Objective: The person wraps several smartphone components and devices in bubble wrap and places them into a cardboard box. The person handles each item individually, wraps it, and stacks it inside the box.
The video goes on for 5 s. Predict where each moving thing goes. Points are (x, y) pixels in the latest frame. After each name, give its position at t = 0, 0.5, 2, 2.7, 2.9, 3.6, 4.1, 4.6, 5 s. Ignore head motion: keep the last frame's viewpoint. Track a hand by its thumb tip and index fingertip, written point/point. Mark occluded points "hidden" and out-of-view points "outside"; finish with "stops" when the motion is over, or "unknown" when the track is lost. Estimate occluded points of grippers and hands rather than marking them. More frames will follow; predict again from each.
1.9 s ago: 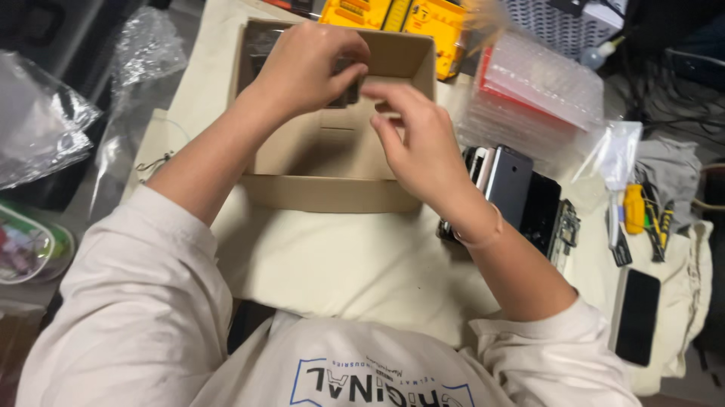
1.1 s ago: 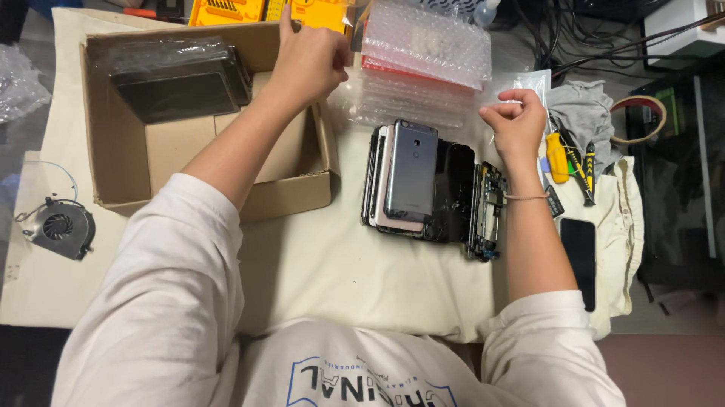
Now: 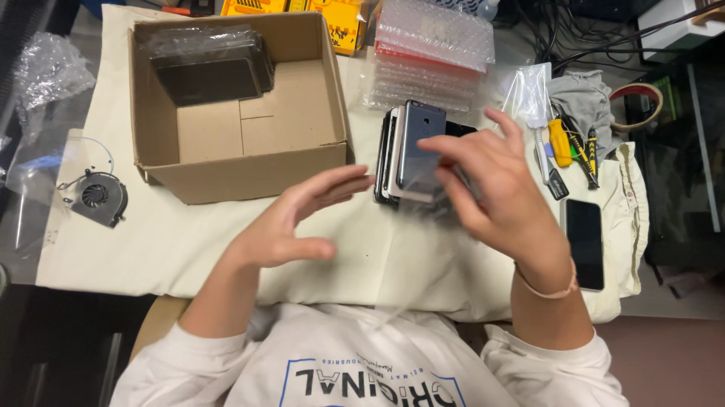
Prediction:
gray phone back covers: (420, 145) (421, 148) (411, 149) (472, 103) (474, 99) (467, 112) (433, 142) (403, 171) (392, 186)
clear plastic bag: (421, 226) (377, 241) (369, 241) (383, 228) (384, 231) (395, 217) (389, 213) (395, 198) (390, 193)
left hand: (332, 253)/(359, 170) (373, 171)/(385, 168) (396, 162)/(404, 154) (404, 177)/(410, 158) (408, 179)/(412, 159) (404, 166)/(412, 155) (414, 170)/(413, 146) (402, 161)/(402, 140) (396, 159)/(395, 138)
right hand: (442, 169)/(423, 147) (424, 139)/(450, 140) (413, 131)/(421, 128) (493, 95)/(494, 87) (500, 94)/(497, 81) (490, 106)/(490, 93) (437, 137)/(451, 113) (430, 147)/(435, 126) (417, 169)/(429, 134)

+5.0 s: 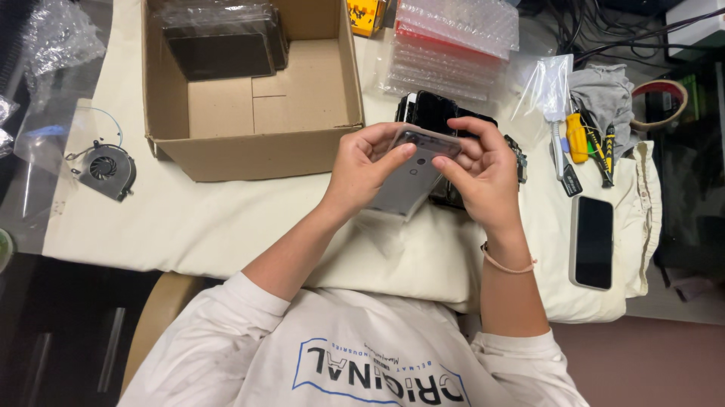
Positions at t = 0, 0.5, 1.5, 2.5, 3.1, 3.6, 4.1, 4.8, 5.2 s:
gray phone back covers: (410, 174) (404, 191) (415, 206) (433, 213) (414, 197) (355, 148) (232, 54) (232, 57) (231, 49)
clear plastic bag: (408, 181) (407, 181) (419, 186) (434, 212) (414, 192) (355, 145) (231, 51) (230, 53) (230, 46)
left hand: (416, 146)/(416, 125) (415, 153)/(423, 142) (389, 191)/(391, 190) (404, 227)/(419, 214) (389, 178)/(384, 157) (300, 134)/(309, 127) (190, 39)/(191, 35) (168, 21)/(182, 34) (176, 28)/(186, 30)
right hand: (437, 157)/(451, 121) (437, 163)/(444, 145) (451, 189)/(454, 180) (455, 181)/(459, 156) (471, 178)/(472, 175) (397, 135)/(399, 126) (261, 31)/(263, 36) (258, 28)/(254, 25) (259, 29)/(245, 5)

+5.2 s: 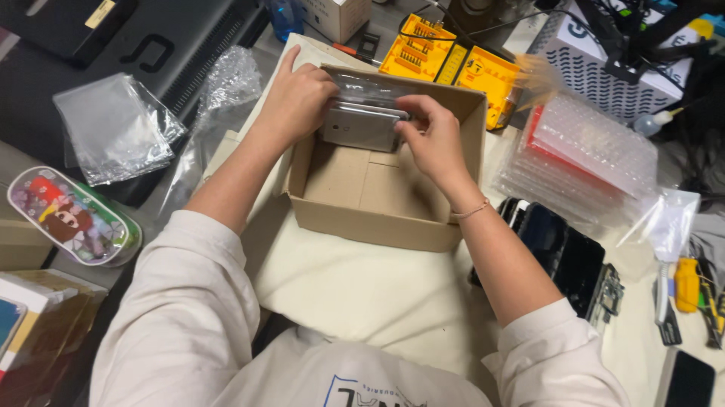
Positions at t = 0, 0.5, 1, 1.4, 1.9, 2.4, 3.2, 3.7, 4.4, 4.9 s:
clear plastic bag: hidden hidden (575, 189) (575, 193) (617, 305) (532, 373) (496, 325) (474, 327) (467, 343) (512, 365)
cracked phone screen with metal frame: (542, 235) (542, 235) (542, 235) (542, 235) (542, 235) (542, 235) (542, 235) (528, 254) (548, 267) (598, 288)
left hand: (322, 99)/(329, 102) (498, 233)/(509, 226) (513, 162)/(520, 134) (516, 156)/(515, 156) (506, 262)/(510, 258) (479, 353)/(485, 322) (511, 270)/(526, 268) (495, 272)/(504, 273) (493, 301)/(499, 302) (521, 332)/(531, 332)
right hand: (400, 125)/(396, 104) (511, 244)/(509, 229) (631, 220)/(661, 205) (645, 228)/(646, 228) outside (592, 344)/(582, 333) (649, 294)/(661, 277) (533, 256)/(559, 220) (568, 253)/(600, 232) (649, 275)/(644, 268)

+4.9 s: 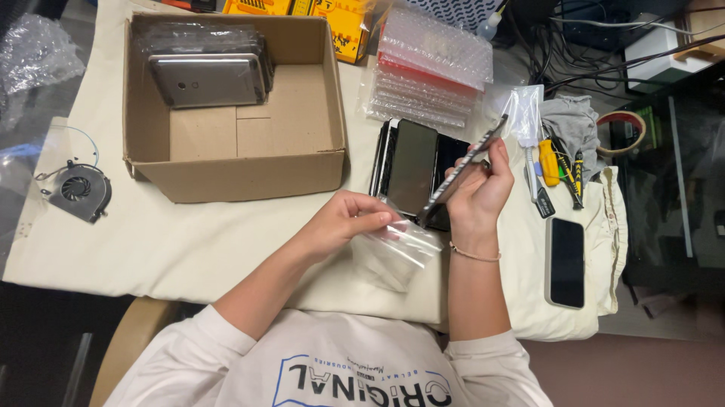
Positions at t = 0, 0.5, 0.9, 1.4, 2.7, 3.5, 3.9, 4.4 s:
clear plastic bag: (393, 249) (393, 238) (392, 235) (389, 230) (378, 236) (375, 238) (380, 241) (375, 234)
cracked phone screen with metal frame: (464, 170) (502, 164) (518, 144) (493, 146) (396, 209) (375, 238) (377, 254) (375, 247)
left hand: (394, 217)/(404, 216) (389, 185)/(401, 187) (409, 188)/(418, 180) (403, 183)/(412, 172) (390, 201)/(396, 186) (370, 200)/(387, 198) (374, 206)/(395, 205) (382, 263)/(372, 184)
right hand: (497, 144)/(494, 141) (537, 145)/(516, 126) (575, 133)/(548, 104) (544, 138)/(521, 110) (414, 207)/(423, 194) (417, 215)/(420, 205) (429, 221)/(434, 212) (407, 232)/(407, 224)

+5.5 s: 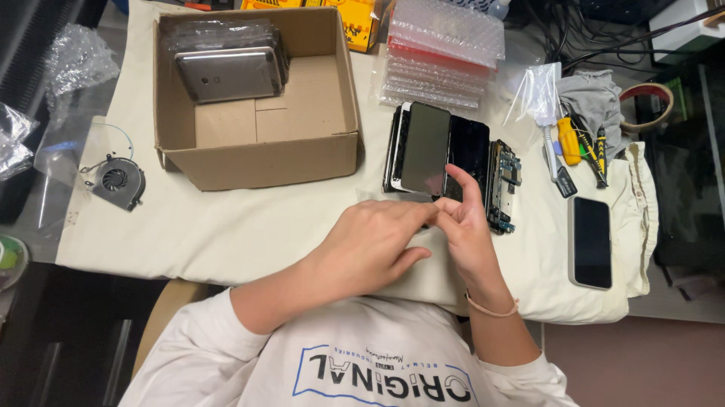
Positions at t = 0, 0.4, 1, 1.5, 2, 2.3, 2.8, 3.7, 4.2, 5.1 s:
clear plastic bag: (428, 217) (405, 214) (398, 185) (314, 132) (225, 67) (227, 75) (242, 70) (234, 62) (235, 71) (235, 71)
cracked phone screen with metal frame: (428, 220) (405, 214) (398, 188) (314, 134) (226, 70) (229, 78) (243, 73) (235, 66) (236, 75) (236, 75)
left hand: (420, 251)/(432, 214) (390, 188)/(395, 181) (350, 155)/(364, 152) (263, 122)/(267, 112) (180, 56)/(186, 49) (174, 63)/(181, 61) (195, 64)/(201, 65) (180, 43)/(193, 39) (369, 151)/(375, 138) (415, 148)/(416, 128)
right hand: (430, 211)/(449, 167) (466, 205)/(464, 182) (469, 177)/(461, 173) (375, 116)/(369, 113) (274, 48)/(271, 55) (264, 53)/(262, 57) (274, 64)/(266, 51) (275, 51)/(274, 27) (381, 166)/(377, 156) (512, 28)/(506, 23)

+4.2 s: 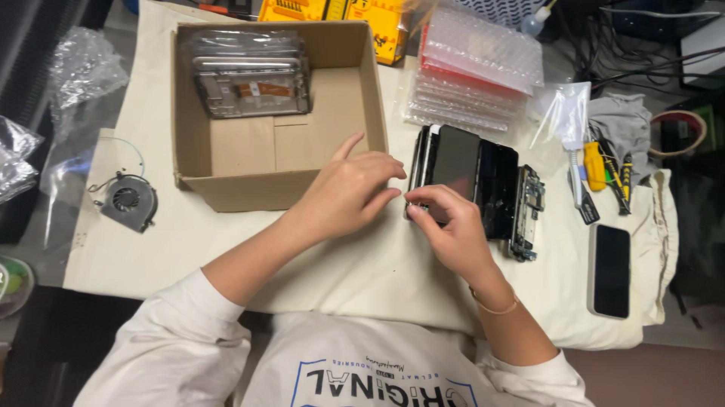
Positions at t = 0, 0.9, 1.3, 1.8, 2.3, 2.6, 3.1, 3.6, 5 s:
bubble wrap pouch with handwriting: (484, 51) (491, 49) (471, 183) (431, 243) (379, 244) (384, 244) (389, 250) (400, 257) (423, 221)
thin display panel with orange cable: (455, 164) (455, 164) (455, 164) (455, 164) (455, 164) (455, 164) (444, 172) (482, 165) (471, 223)
left hand: (396, 192)/(403, 178) (449, 196)/(450, 174) (444, 238)/(473, 162) (435, 309)/(427, 192) (388, 226)/(396, 215) (389, 219)/(401, 221) (401, 240)/(369, 208) (433, 242)/(390, 213) (459, 215)/(386, 182)
right hand: (408, 209)/(404, 198) (554, 66)/(548, 59) (522, 167)/(517, 157) (496, 212)/(485, 201) (433, 225)/(448, 203) (429, 233)/(441, 213) (418, 202)/(456, 184) (506, 190)/(501, 177) (475, 252)/(484, 241)

